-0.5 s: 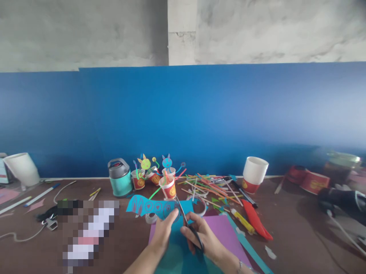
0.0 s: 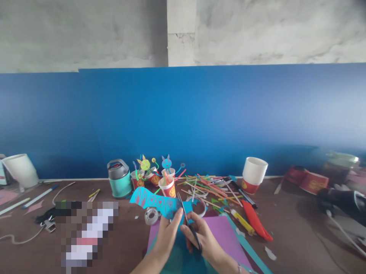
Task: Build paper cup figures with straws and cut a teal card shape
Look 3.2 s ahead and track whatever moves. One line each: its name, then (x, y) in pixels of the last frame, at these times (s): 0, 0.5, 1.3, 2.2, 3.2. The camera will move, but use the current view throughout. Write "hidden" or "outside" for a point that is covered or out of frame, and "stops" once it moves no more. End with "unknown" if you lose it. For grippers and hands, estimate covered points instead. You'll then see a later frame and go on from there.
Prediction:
teal card shape with red markings: (156, 202) (159, 200) (161, 197) (166, 195) (171, 192)

